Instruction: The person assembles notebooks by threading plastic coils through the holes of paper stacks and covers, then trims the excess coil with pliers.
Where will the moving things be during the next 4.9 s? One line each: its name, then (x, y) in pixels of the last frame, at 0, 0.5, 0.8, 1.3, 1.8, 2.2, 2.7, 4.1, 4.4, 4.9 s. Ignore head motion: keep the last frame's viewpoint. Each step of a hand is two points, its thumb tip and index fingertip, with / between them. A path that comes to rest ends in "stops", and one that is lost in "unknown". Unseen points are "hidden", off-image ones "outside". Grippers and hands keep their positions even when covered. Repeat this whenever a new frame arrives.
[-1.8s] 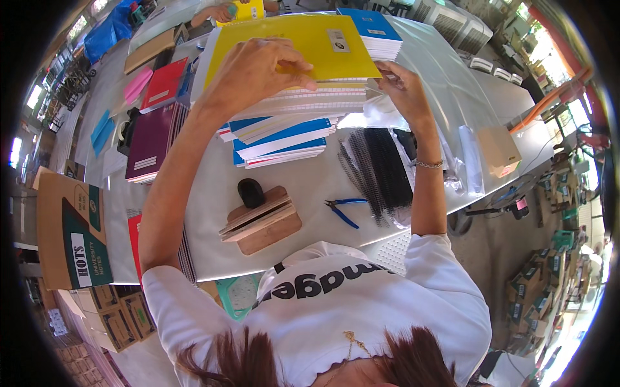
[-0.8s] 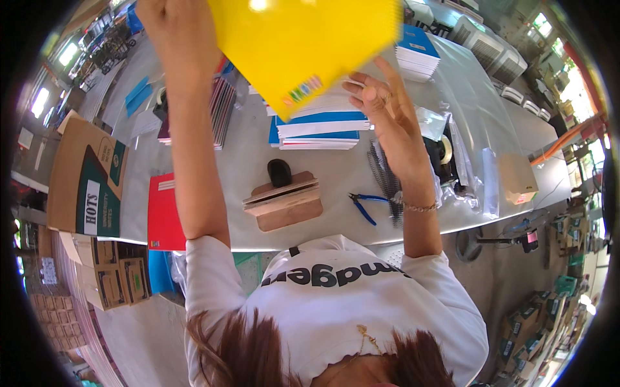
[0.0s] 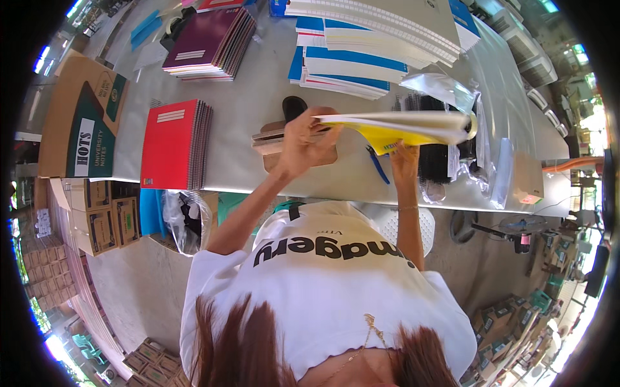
yellow-covered notebook: (392, 129) (378, 122) (350, 116) (273, 135) (275, 132) (276, 134) (275, 130) (270, 130) stops
black plastic spiral coil: hidden hidden hidden hidden hidden hidden hidden (467, 150) (463, 136) (370, 128)
left hand: (339, 130)/(339, 117) (315, 135)/(314, 124) (291, 130)/(274, 109) (248, 145)/(235, 122) (204, 122)/(215, 112) (205, 120)/(217, 119) (302, 153)/(294, 145) (342, 138)/(323, 124) (340, 130)/(323, 120) (338, 134)/(330, 124)
right hand: (397, 144)/(409, 130) (388, 138)/(397, 123) (371, 138)/(378, 124) (406, 149)/(417, 136) (425, 169)/(437, 164) (426, 169)/(437, 165) (432, 170)/(435, 171) (476, 166)/(477, 158) (476, 149)/(473, 137) (351, 133)/(354, 125)

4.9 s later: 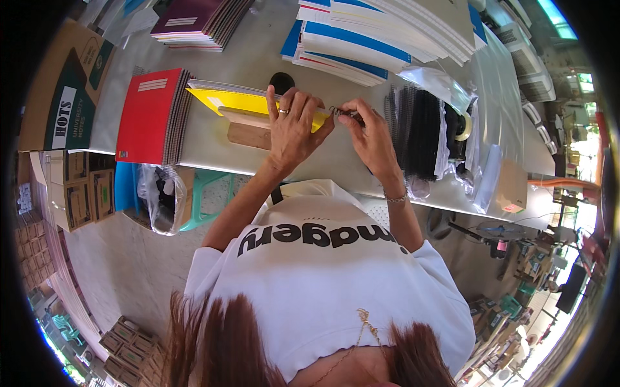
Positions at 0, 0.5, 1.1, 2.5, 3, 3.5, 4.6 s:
yellow-covered notebook: (254, 103) (251, 117) (248, 104) (260, 96) (258, 99) (251, 100) (248, 100)
wooden slotted stand: (252, 128) (252, 128) (252, 128) (252, 128) (252, 128) (240, 122) (238, 124)
black rounded coil-spinning tool: (282, 82) (282, 82) (282, 82) (282, 82) (282, 82) (282, 82) (325, 118)
black plastic spiral coil: (363, 115) (373, 129) (358, 128) (358, 113) (358, 111) (349, 138) (344, 149)
left hand: (327, 117)/(320, 106) (317, 142)/(312, 136) (318, 127)/(311, 111) (336, 115)/(327, 100) (330, 111)/(329, 98) (312, 132)/(322, 116) (302, 143)/(316, 131)
right hand: (342, 118)/(347, 110) (334, 143)/(330, 134) (332, 132)/(331, 121) (348, 115)/(346, 105) (345, 111)/(346, 104) (326, 131)/(325, 125) (345, 116)/(325, 97)

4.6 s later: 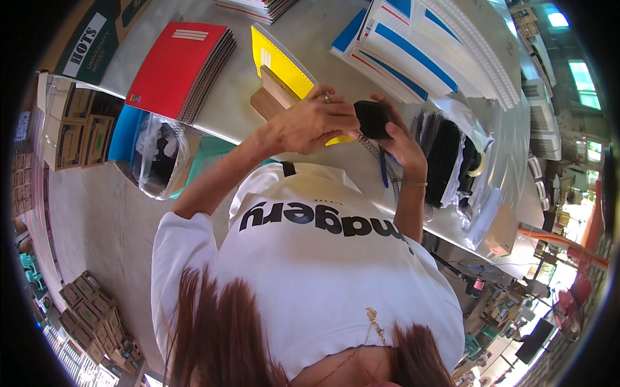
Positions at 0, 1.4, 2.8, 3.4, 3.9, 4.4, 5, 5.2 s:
yellow-covered notebook: (295, 77) (288, 80) (287, 81) (288, 82) (284, 85) (297, 94) (300, 90) (301, 89)
wooden slotted stand: (277, 99) (290, 116) stops
black rounded coil-spinning tool: (373, 119) (360, 119) (337, 94) (316, 102) (308, 84) (310, 66) (303, 55) (305, 54)
black plastic spiral coil: (378, 155) (361, 151) (354, 150) (356, 151) (341, 136) (344, 131) (341, 118) (333, 103)
left hand: (337, 138)/(356, 129) (330, 131)/(326, 109) (326, 128)/(329, 57) (294, 92)/(281, 59) (289, 85)/(279, 61) (295, 90)/(284, 54) (287, 67)/(269, 28) (283, 59)/(273, 32)
right hand: (390, 123)/(368, 100) (356, 147)/(347, 117) (329, 109)/(325, 82) (309, 116)/(301, 82) (298, 99)/(291, 69) (294, 80)/(290, 53) (295, 61)/(294, 50) (293, 55)/(296, 49)

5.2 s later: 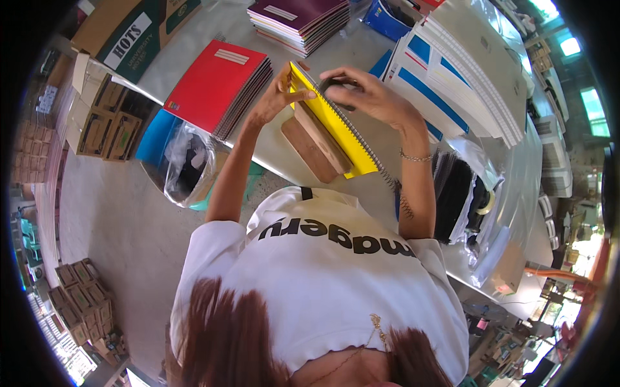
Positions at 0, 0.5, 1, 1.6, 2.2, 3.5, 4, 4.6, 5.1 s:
yellow-covered notebook: (331, 123) (332, 123) (334, 122) (335, 126) (340, 126) (380, 149) (377, 150) (372, 146) (343, 125)
black rounded coil-spinning tool: (338, 91) (342, 82) (343, 92) (317, 78) (323, 81) (353, 112) stops
blue-handled pliers: (397, 198) (397, 198) (397, 198) hidden hidden (334, 163) (315, 144) (340, 164) (394, 191)
black plastic spiral coil: (358, 138) (353, 139) (348, 143) (344, 133) (344, 123) (371, 136) (373, 133) (373, 131) (364, 104)
left hand: (318, 94)/(310, 67) (308, 85)/(306, 64) (307, 81)/(305, 56) (304, 83)/(301, 53) (306, 81)/(305, 55) (311, 119)/(313, 111) (306, 124)/(312, 111) (314, 121)/(317, 109) (288, 89)/(294, 77)
right hand: (328, 91)/(330, 85) (331, 77)/(331, 75) (326, 92)/(336, 83) (307, 72)/(313, 74) (311, 69)/(310, 73) (328, 172)/(349, 150) (306, 152)/(324, 133) (333, 175)/(341, 155) (389, 192)/(397, 180)

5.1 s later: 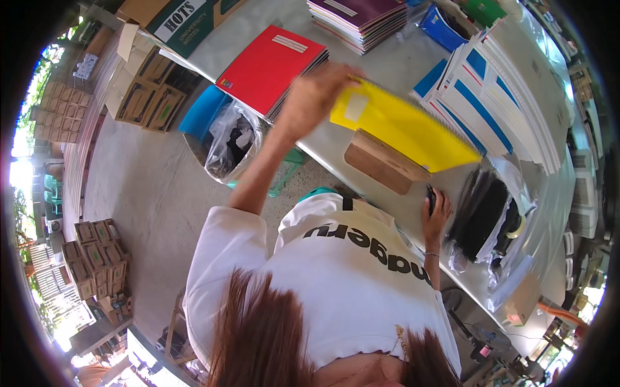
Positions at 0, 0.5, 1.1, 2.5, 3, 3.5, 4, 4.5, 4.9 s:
yellow-covered notebook: (402, 126) (256, 50) (269, 65) stops
beige-covered notebook: (533, 82) (533, 82) (533, 82) (533, 82) (533, 82) (536, 78) (535, 71) stops
wooden slotted stand: (385, 162) (385, 162) (385, 162) (385, 162) (396, 158) (411, 161) (422, 163) stops
blue-handled pliers: (431, 199) (432, 199) (432, 200) (444, 203) stops
black plastic spiral coil: (418, 109) (227, 31) (245, 45) hidden hidden hidden hidden hidden hidden
left hand: (348, 84)/(355, 73) (202, 66)/(205, 66) (219, 73)/(216, 71) (294, 96)/(291, 73) (369, 143)/(383, 129) (405, 145)/(418, 130) (434, 139)/(448, 122) (428, 135)/(440, 121) (431, 141)/(443, 131)
right hand: (426, 200)/(436, 189) (427, 199)/(436, 189) (427, 200)/(436, 190) (494, 190)/(505, 187) (538, 120)/(554, 105) (524, 116)/(537, 104) (523, 111)/(536, 94) (532, 115)/(536, 100) (542, 109)/(539, 99)

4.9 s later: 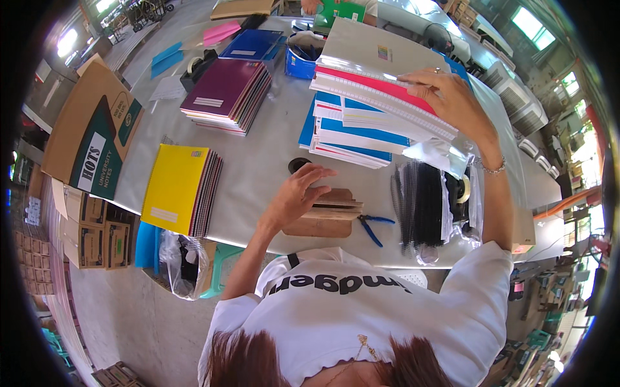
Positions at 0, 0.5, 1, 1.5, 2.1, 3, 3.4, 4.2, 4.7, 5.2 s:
beige-covered notebook: (386, 55) (397, 48) (465, 87) (407, 173) (325, 192) (300, 197) (301, 193) (294, 187) (294, 188) (291, 191)
black plastic spiral coil: hidden hidden hidden hidden hidden hidden hidden (450, 212) (385, 206) (384, 214)
left hand: (328, 188)/(333, 172) (333, 183)/(341, 166) (431, 127)/(396, 74) (363, 183)/(363, 162) (299, 206)/(293, 192) (240, 161)/(250, 161) (250, 177)/(241, 167) (363, 213)/(350, 193) (358, 207)/(350, 199) (355, 215)/(349, 208)
right hand: (412, 89)/(406, 79) (426, 76)/(415, 51) (509, 128)/(519, 110) (408, 201)/(419, 188) (357, 214)/(364, 204) (423, 236)/(430, 232) (424, 234)/(428, 231) (450, 213)/(444, 205) (370, 208)/(373, 201) (367, 219)/(367, 210)

